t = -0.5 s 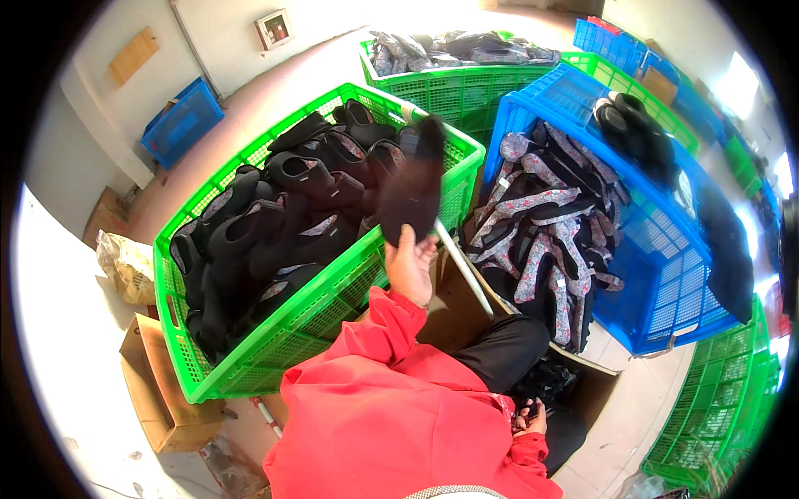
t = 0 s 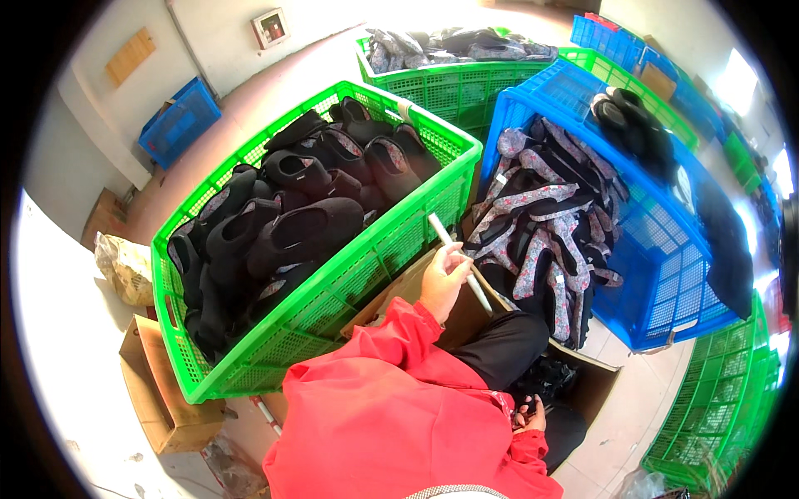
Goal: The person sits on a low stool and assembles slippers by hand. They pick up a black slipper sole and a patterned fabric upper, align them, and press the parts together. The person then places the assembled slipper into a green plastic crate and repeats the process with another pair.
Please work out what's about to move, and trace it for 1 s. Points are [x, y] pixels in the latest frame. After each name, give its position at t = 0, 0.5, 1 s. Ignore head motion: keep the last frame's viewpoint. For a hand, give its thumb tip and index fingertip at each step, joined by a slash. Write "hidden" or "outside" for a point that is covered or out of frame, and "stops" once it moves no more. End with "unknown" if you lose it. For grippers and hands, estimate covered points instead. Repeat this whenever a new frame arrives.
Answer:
black slipper: [306, 235] [322, 224] [335, 230]
left hand: [466, 264]/[461, 248] [323, 238]/[314, 224] [327, 248]/[320, 245]

